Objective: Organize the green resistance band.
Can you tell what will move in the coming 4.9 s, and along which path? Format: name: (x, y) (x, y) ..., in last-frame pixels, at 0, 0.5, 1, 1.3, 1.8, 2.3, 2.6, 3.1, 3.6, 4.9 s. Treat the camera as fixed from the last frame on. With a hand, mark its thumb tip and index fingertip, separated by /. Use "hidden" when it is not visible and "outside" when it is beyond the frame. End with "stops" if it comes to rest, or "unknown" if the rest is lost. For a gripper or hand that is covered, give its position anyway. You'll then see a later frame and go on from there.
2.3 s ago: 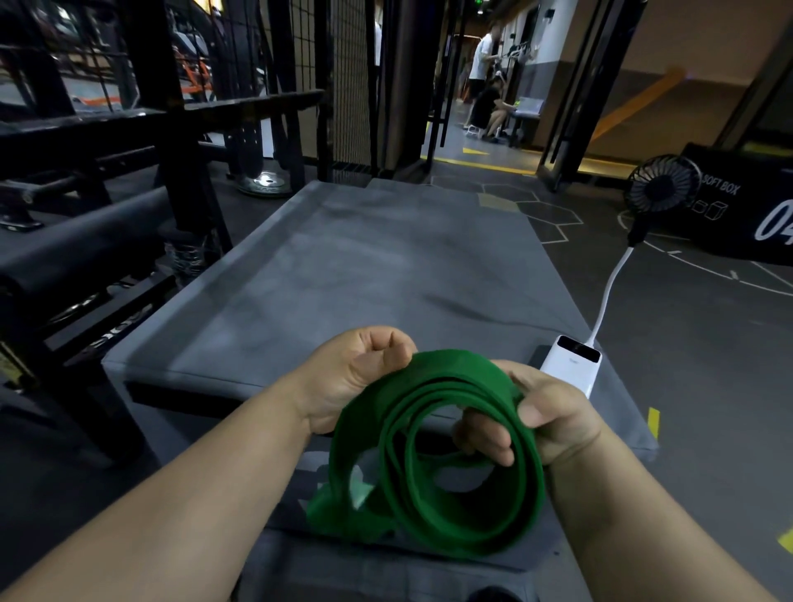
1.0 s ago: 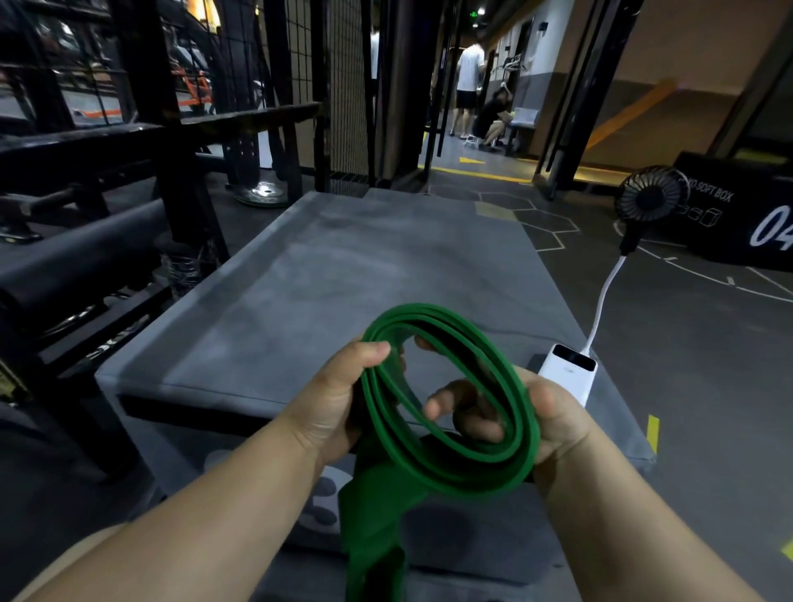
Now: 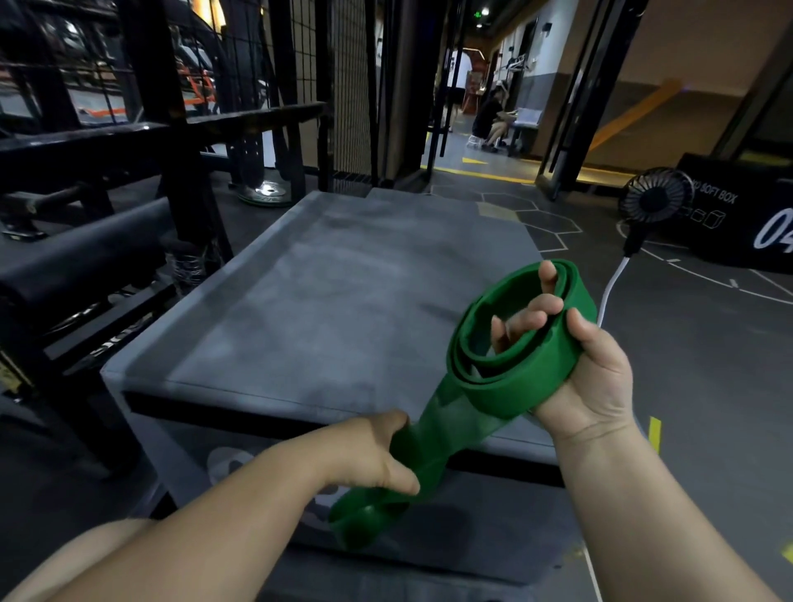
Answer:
green resistance band: (489, 379) (490, 374) (476, 395) (470, 408) (448, 406) (446, 404) (460, 388) (477, 386) (450, 394) (440, 397)
left hand: (422, 488)/(417, 434) (416, 407)/(421, 405) (415, 447)/(419, 403) (434, 427)/(419, 384) (444, 407)/(399, 378) (420, 406)/(409, 357) (391, 415)/(400, 371) (370, 370)/(371, 377) (377, 338)/(370, 344) (400, 339)/(390, 346)
right hand: (542, 314)/(524, 276) (573, 325)/(565, 272) (503, 319)/(516, 289) (486, 331)/(499, 302) (429, 363)/(438, 321) (442, 367)/(447, 323) (502, 333)/(506, 299) (583, 324)/(545, 294) (546, 353)/(505, 356) (424, 388)/(424, 379)

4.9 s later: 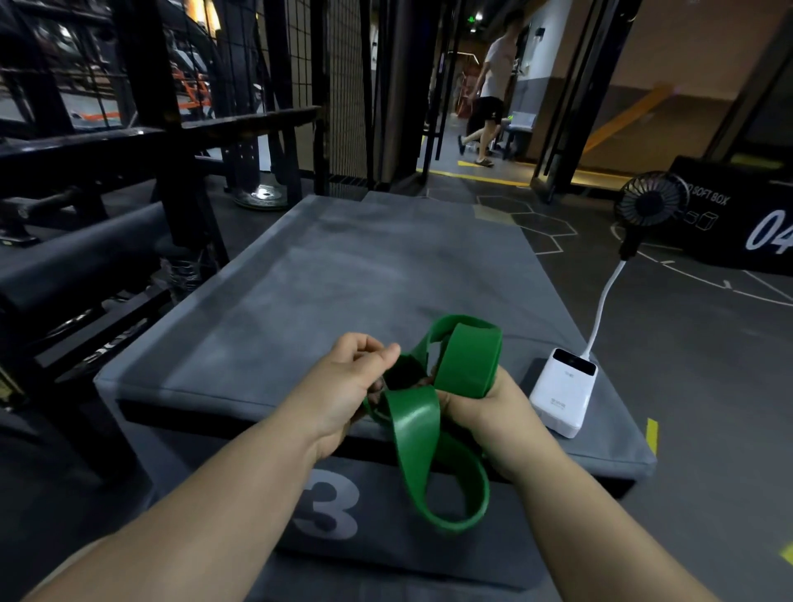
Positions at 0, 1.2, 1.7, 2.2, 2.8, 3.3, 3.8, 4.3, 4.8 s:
green resistance band: (440, 403) (484, 390) (476, 397) (447, 433) (416, 466) (415, 470) (419, 443) (412, 442) (419, 447)
left hand: (398, 345)/(389, 351) (427, 385)/(404, 347) (424, 380)/(410, 377) (444, 357)/(442, 376) (408, 335)/(405, 363) (408, 355)/(417, 351) (407, 323)/(397, 363) (422, 372)/(411, 380) (429, 391)/(408, 387)
right hand: (423, 394)/(424, 385) (491, 336)/(509, 358) (474, 355)/(489, 361) (432, 404)/(425, 390) (456, 431)/(414, 431) (428, 423)/(396, 424) (419, 388)/(396, 394) (415, 392)/(402, 402) (426, 434)/(397, 404)

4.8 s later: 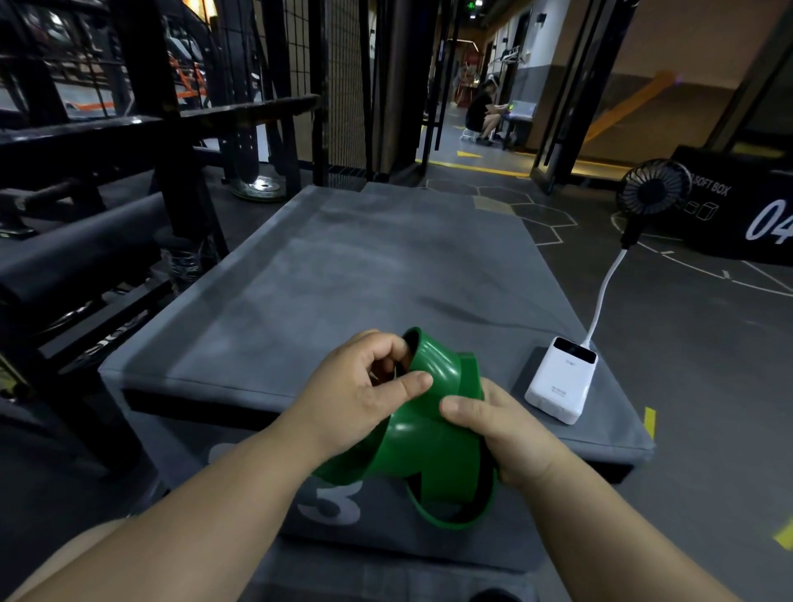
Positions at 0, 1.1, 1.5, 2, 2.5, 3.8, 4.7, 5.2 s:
green resistance band: (424, 432) (464, 445) (451, 419) (427, 423) (434, 449) (465, 368) stops
left hand: (433, 377)/(412, 373) (468, 426)/(437, 343) (439, 381)/(443, 354) (384, 349)/(401, 334) (411, 352)/(434, 352) (425, 382)/(418, 345) (457, 431)/(441, 414) (420, 356)/(425, 384)
right hand: (431, 418)/(402, 390) (447, 402)/(407, 398) (457, 416)/(430, 385) (464, 458)/(427, 434) (486, 450)/(456, 436) (513, 303)/(513, 318) (509, 300)/(498, 306) (521, 309)/(485, 303)

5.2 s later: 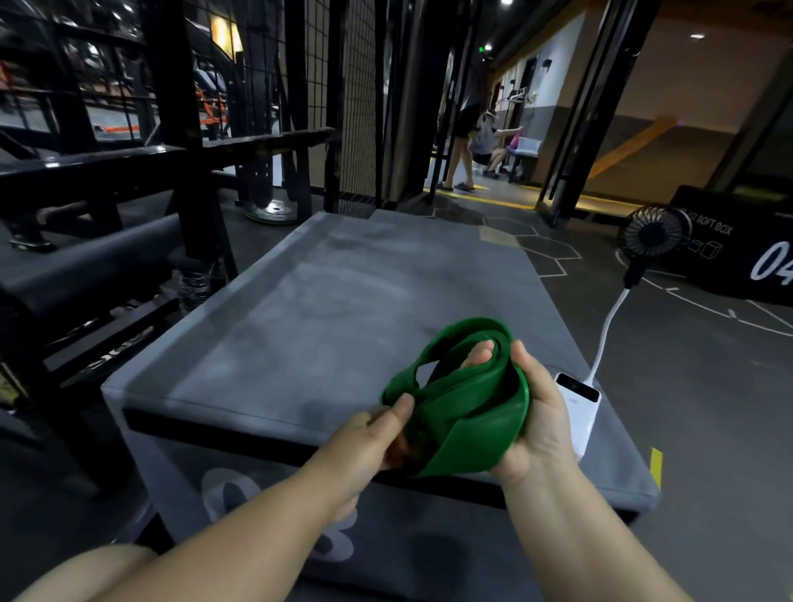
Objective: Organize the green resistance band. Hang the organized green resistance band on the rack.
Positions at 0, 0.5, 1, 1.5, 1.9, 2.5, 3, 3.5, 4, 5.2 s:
green resistance band: (461, 400) (430, 422) (440, 431) (445, 443) (444, 468) (441, 485) (450, 485) (453, 512) (414, 499) (76, 376)
left hand: (419, 391)/(425, 418) (392, 366)/(371, 370) (367, 359)/(402, 378) (377, 390)/(388, 349) (437, 447)/(419, 351) (403, 388)/(428, 385) (403, 385)/(424, 385) (447, 480)/(441, 386) (411, 447)/(404, 400) (57, 338)/(65, 266)
right hand: (520, 349)/(485, 340) (482, 376)/(444, 381) (511, 355)/(467, 379) (473, 383)/(451, 403) (452, 397)/(432, 416) (461, 409)/(440, 418) (477, 412)/(455, 422) (437, 445)/(417, 452) (424, 446)/(405, 430) (75, 310)/(82, 279)

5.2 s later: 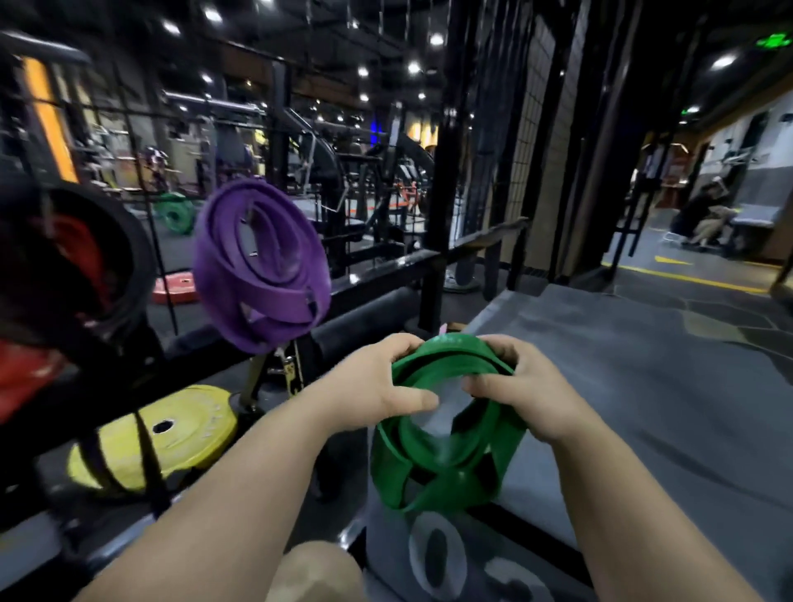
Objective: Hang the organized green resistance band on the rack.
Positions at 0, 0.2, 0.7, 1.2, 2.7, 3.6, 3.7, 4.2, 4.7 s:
green resistance band: (446, 425) (420, 380) (413, 283) (385, 244) (365, 244) (359, 266) (359, 265) (364, 270) (362, 260)
left hand: (439, 399)/(439, 353) (409, 334)/(405, 310) (389, 212)/(364, 202) (345, 179)/(295, 173) (351, 183)/(321, 166) (338, 170)/(314, 181) (335, 167)/(316, 180) (338, 190)/(299, 196) (334, 230)/(299, 213)
right hand: (460, 386)/(448, 363) (426, 324)/(417, 308) (398, 212)/(391, 196) (354, 179)/(347, 169) (341, 165)/(330, 168) (348, 176)/(325, 189) (347, 175)/(324, 183) (349, 182)/(339, 185) (357, 192)/(356, 206)

